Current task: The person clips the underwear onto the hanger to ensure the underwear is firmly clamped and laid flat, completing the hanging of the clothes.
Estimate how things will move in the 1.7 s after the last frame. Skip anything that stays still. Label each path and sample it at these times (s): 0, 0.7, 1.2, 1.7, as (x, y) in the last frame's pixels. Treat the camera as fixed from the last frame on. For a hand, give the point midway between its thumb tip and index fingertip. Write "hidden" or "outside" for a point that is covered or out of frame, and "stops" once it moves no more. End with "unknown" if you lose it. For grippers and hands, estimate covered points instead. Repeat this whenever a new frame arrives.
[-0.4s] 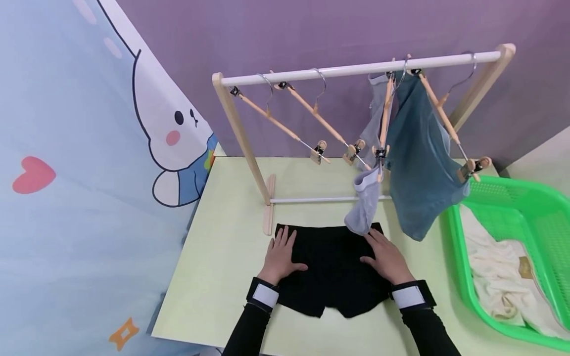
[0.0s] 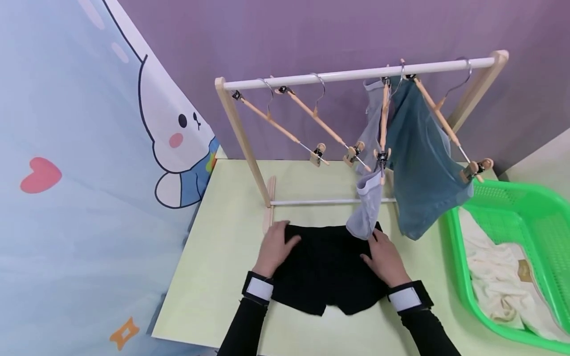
wooden clip hanger: (317, 120) (317, 120) (317, 120) (328, 115)
left hand: (292, 229) (250, 154) (253, 162) (254, 162)
right hand: (361, 244) (340, 195) (359, 150) (363, 142)

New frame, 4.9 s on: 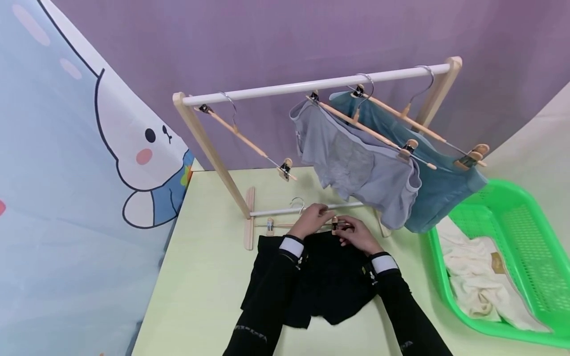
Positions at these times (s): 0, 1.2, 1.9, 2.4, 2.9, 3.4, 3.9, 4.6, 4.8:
wooden clip hanger: (298, 226) (302, 225) (302, 223) (314, 222) stops
left hand: (329, 209) (340, 212) (341, 210) (311, 209) (275, 222) (269, 233) (274, 235) stops
right hand: (333, 225) (345, 230) (344, 220) (352, 221) (358, 215) (315, 216) (281, 224) (274, 217) (275, 216)

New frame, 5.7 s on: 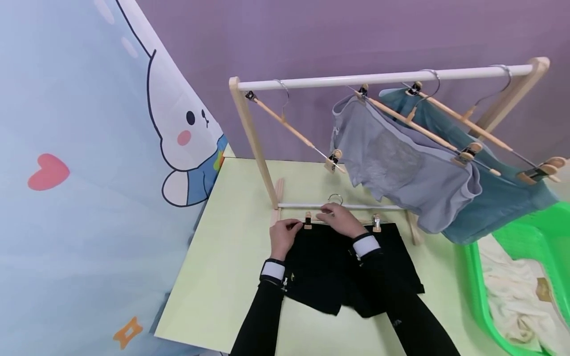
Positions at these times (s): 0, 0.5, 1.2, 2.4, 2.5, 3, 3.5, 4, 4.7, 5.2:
black boxer briefs: (340, 269) (342, 268) (342, 268) (339, 274) (341, 270) (355, 208) (370, 179) (361, 160) (365, 170) (364, 169)
wooden clip hanger: (340, 221) (340, 221) (340, 221) (342, 226) (345, 224) (361, 183) (381, 140) (368, 120) (365, 125) (365, 125)
left hand: (301, 222) (301, 225) (277, 203) (272, 178) (272, 179) (272, 179) (272, 179) (272, 180) (272, 180) (272, 195)
right hand: (317, 212) (369, 221) (375, 223) (371, 236) (373, 233) (398, 207) (423, 174) (407, 150) (405, 207) (386, 267)

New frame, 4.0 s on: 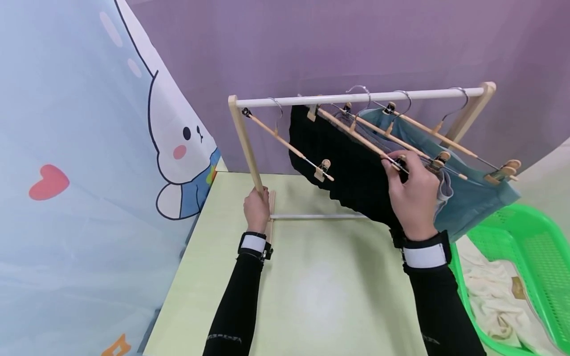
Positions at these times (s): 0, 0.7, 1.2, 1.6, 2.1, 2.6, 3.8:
cream boxer briefs: (497, 294) (497, 294) (497, 294) (497, 294) (497, 294) (497, 294) (495, 271)
left hand: (265, 190) (264, 190) (265, 205) (296, 243) (371, 297) (437, 311) (469, 315)
right hand: (386, 158) (388, 212) (375, 271) (377, 276) (432, 269) (493, 270) (512, 263)

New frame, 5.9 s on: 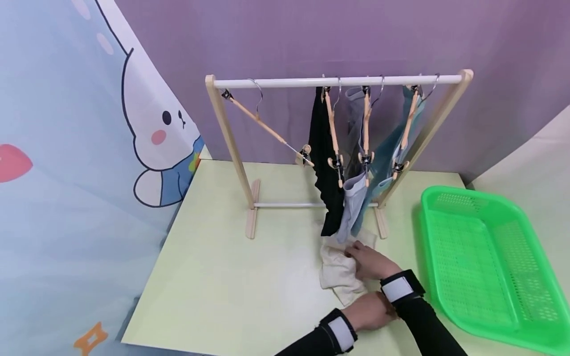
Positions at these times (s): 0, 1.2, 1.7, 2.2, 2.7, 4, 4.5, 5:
cream boxer briefs: hidden (325, 252) (334, 275) (309, 265) (311, 269) (301, 258) stops

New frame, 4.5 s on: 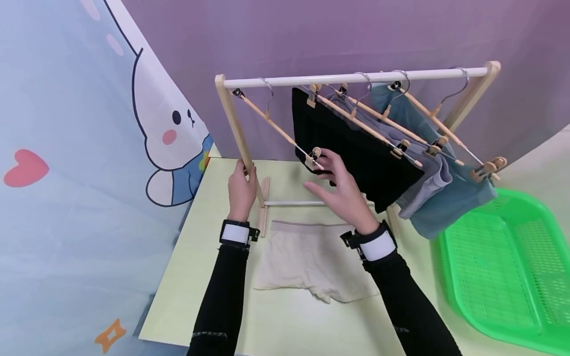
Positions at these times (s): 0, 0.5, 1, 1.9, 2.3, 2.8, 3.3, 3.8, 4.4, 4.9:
cream boxer briefs: (311, 260) (311, 260) (311, 260) (311, 260) (311, 260) (311, 260) (311, 260) (311, 260) (345, 262) (345, 261)
wooden clip hanger: (271, 122) (270, 122) (288, 131) (311, 223) (311, 220) (310, 220) (316, 222) (308, 219) stops
left hand: (251, 163) (252, 166) (252, 167) (253, 167) (254, 167) (256, 187) (315, 209) (355, 219) (353, 212) (353, 206)
right hand: (312, 167) (300, 155) (324, 167) (345, 226) (342, 224) (342, 224) (343, 223) (346, 222) (358, 226) (360, 229)

